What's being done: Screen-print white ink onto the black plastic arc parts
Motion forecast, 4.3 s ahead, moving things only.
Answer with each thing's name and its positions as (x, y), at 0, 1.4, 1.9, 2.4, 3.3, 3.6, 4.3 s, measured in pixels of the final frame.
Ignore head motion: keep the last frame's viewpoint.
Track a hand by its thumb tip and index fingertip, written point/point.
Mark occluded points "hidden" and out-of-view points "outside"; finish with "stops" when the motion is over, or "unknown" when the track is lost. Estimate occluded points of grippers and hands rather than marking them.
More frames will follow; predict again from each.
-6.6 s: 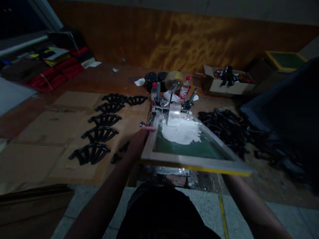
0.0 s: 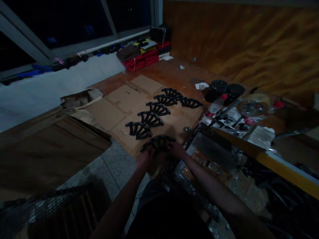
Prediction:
aluminium screen-printing frame: (272, 149) (272, 149) (272, 149) (272, 149) (290, 178) (236, 190) (212, 175)
small ink-covered squeegee: (262, 137) (262, 137) (262, 137) (262, 137) (262, 137) (262, 137) (212, 182)
bunch of black plastic arc parts: (157, 143) (183, 112) stops
black plastic arc part: hidden hidden hidden (278, 226) (209, 171) hidden hidden

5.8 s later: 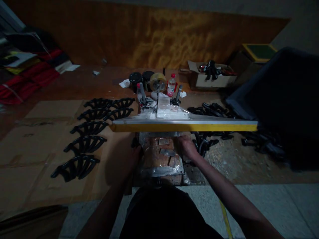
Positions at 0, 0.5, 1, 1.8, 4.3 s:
aluminium screen-printing frame: (177, 121) (177, 121) (172, 146) (167, 147) (170, 147)
small ink-covered squeegee: (164, 106) (164, 106) (164, 106) (162, 146) (164, 123)
right hand: (179, 146)/(175, 146) (180, 141)/(175, 138) (181, 140)/(178, 138) (167, 152)/(163, 151) (187, 129)/(189, 130)

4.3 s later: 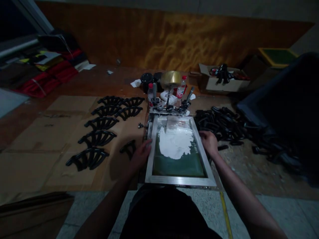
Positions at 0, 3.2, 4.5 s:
right hand: (196, 131)/(198, 132) (193, 136)/(190, 133) (185, 118)/(185, 112)

